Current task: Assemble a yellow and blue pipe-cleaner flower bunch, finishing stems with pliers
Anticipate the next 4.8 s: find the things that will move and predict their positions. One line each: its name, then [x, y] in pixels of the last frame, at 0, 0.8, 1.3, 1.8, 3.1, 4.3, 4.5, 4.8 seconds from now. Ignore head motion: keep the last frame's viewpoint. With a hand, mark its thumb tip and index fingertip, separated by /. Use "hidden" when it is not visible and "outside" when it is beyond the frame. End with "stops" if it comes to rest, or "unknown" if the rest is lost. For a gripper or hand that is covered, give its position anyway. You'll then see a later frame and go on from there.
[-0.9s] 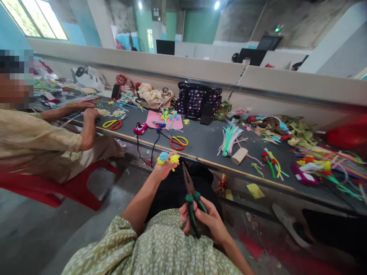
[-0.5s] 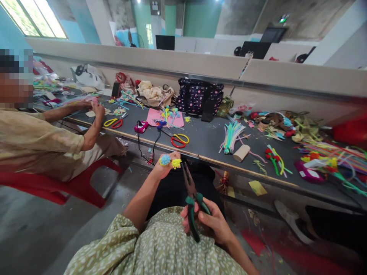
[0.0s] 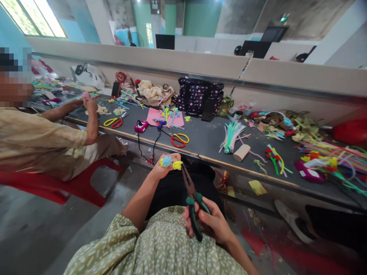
right hand: [200, 213]/[196, 211] [199, 211]/[195, 211] [193, 206]/[193, 208] [193, 206]/[192, 205] [197, 212]/[193, 211] [196, 211]/[194, 209] stops

